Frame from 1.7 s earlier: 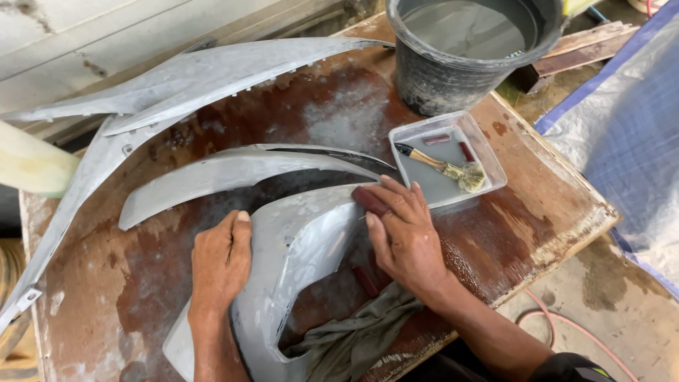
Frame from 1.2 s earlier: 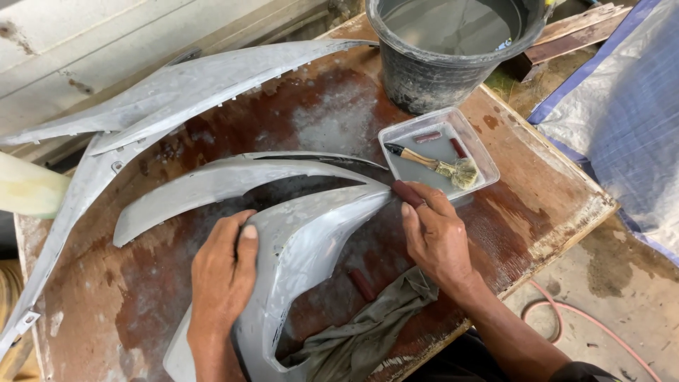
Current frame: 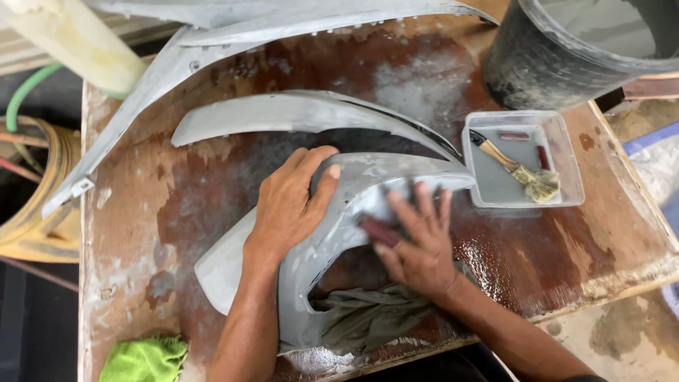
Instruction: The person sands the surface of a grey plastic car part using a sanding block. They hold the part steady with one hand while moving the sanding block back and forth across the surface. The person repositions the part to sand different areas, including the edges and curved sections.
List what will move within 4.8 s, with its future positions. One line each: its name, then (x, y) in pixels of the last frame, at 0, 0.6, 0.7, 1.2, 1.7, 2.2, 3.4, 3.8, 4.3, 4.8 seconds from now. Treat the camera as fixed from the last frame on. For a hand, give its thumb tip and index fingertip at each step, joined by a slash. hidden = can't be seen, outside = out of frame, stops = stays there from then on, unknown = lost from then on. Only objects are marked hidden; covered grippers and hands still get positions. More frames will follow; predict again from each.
maroon sanding block: (380, 231) (393, 206) (363, 242) (343, 262) (341, 260) (382, 219) (444, 194) (462, 190) stops
right hand: (376, 240)/(369, 223) (387, 217)/(379, 200) (355, 248)/(344, 227) (345, 270)/(331, 256) (342, 266)/(325, 249) (377, 226)/(368, 201) (433, 206)/(431, 180) (452, 200)/(460, 171) (450, 201)/(454, 174) (456, 201)/(458, 174)

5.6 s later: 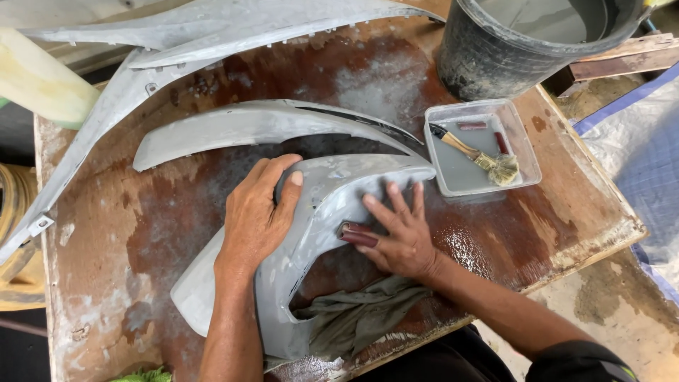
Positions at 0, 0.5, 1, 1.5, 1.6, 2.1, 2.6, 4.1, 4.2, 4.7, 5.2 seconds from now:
grey V-shaped plastic fairing panel: (313, 202) (310, 207) (309, 207) (308, 212) (308, 213) (305, 212) (304, 215) (313, 210) (314, 211) (318, 206) (317, 206)
maroon sanding block: (360, 235) (369, 221) (357, 251) (346, 258) (342, 260) (357, 254) (358, 255) (407, 192) (396, 198) (429, 180) (436, 174)
right hand: (355, 242)/(347, 227) (365, 229)/(352, 215) (372, 249)/(354, 244) (362, 256)/(344, 247) (359, 257)/(340, 250) (372, 247)/(353, 245) (373, 253)/(354, 252) (400, 207)/(395, 180) (389, 208)/(383, 181) (422, 195)/(421, 166) (428, 189)/(426, 167)

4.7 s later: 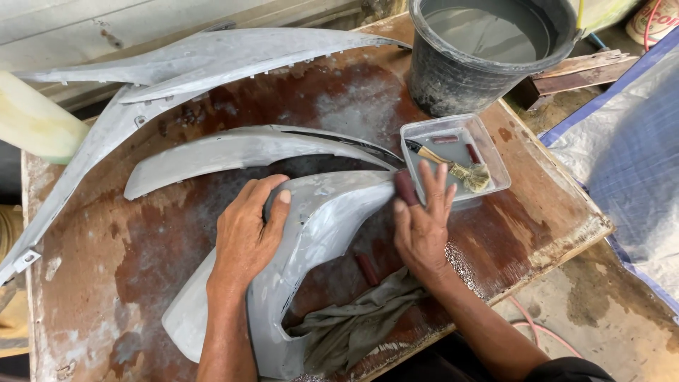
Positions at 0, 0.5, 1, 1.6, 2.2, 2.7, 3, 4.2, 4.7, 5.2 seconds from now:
grey V-shaped plastic fairing panel: (302, 218) (302, 218) (300, 218) (292, 228) (292, 230) (278, 238) (275, 237) (290, 228) (296, 219) (301, 213)
maroon sanding block: (405, 187) (411, 181) (412, 178) (363, 188) (319, 196) (301, 198) (314, 182) (404, 181) (349, 204) (366, 182)
left hand: (282, 194)/(286, 182) (282, 194)/(286, 181) (281, 195)/(285, 182) (269, 194)/(283, 187) (264, 196)/(272, 188) (242, 195)/(264, 179) (235, 199)/(262, 174) (240, 196)/(282, 178) (262, 201)/(277, 173) (284, 209)/(274, 181)
right hand: (400, 201)/(397, 175) (405, 196)/(402, 176) (408, 186)/(398, 187) (361, 203)/(356, 200) (317, 212)/(315, 209) (299, 214)/(303, 215) (313, 199)/(320, 208) (402, 195)/(391, 189) (347, 214)/(340, 196) (367, 196)/(358, 184)

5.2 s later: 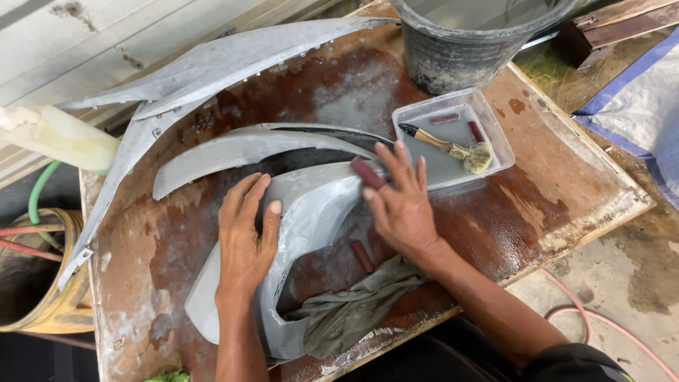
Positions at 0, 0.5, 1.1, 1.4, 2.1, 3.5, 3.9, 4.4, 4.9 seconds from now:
grey V-shaped plastic fairing panel: (294, 207) (284, 207) (287, 210) (287, 215) (254, 253) (261, 213) (256, 199) (249, 200) (247, 204)
maroon sanding block: (367, 173) (383, 156) (376, 170) (376, 183) (354, 259) (351, 187) (346, 197) (343, 190) (361, 179)
left hand: (275, 204)/(268, 179) (310, 258)/(303, 236) (323, 242)/(287, 214) (311, 241)/(283, 218) (251, 262)/(236, 252) (270, 256)/(233, 249) (258, 233)/(217, 228) (284, 243)/(241, 223) (363, 236)/(338, 203)
right hand: (367, 187)/(361, 175) (383, 170)/(376, 162) (375, 184)/(384, 203) (374, 200)/(365, 185) (356, 284)/(338, 262) (357, 206)/(356, 201) (345, 206)/(344, 210) (343, 204)/(338, 194) (364, 195)/(353, 189)

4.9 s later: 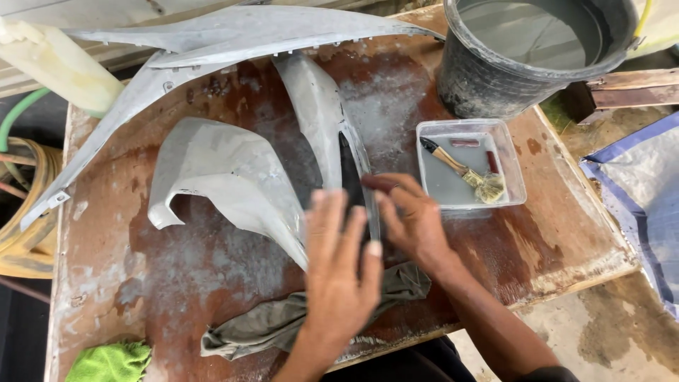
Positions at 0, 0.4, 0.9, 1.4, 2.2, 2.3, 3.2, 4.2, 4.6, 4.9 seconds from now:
maroon sanding block: (378, 184) hidden hidden hidden (318, 247) (322, 260) (352, 231) (353, 276) (354, 260) (360, 255)
left hand: (375, 244)/(358, 205) (459, 199)/(451, 166) (453, 196)/(436, 216) (429, 206)/(422, 182) (261, 172)/(253, 148) (246, 154)/(258, 141) (295, 155)/(287, 189) stops
right hand: (377, 200)/(368, 192) (460, 191)/(452, 184) (460, 199)/(458, 204) (425, 182)/(417, 175) (319, 264)/(300, 242) (323, 274)/(303, 256) (352, 245)/(338, 225) (343, 277)/(330, 271) (345, 263)/(338, 258) (354, 260)/(343, 250)

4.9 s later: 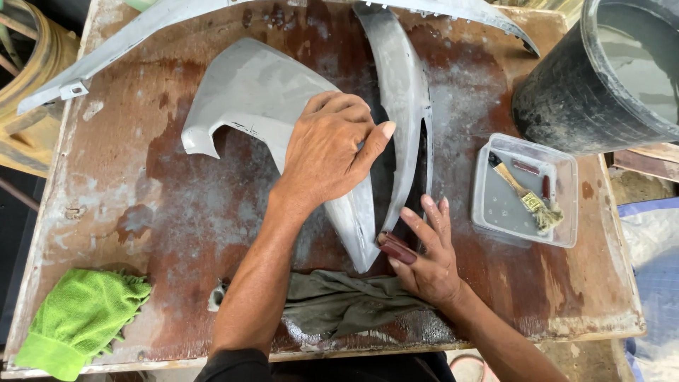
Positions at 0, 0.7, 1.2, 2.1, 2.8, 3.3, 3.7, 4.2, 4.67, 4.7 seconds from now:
maroon sanding block: (398, 249) (385, 268) (387, 241) (387, 225) (389, 272) (406, 233) (399, 249) (390, 255) stops
right hand: (390, 254)/(381, 240) (374, 271)/(367, 262) (377, 244)/(370, 236) (383, 236)/(370, 217) (383, 278)/(369, 266) (397, 237)/(399, 232) (392, 252)/(386, 244) (377, 273)/(374, 269) (379, 273)/(374, 255) (377, 277)/(374, 255)

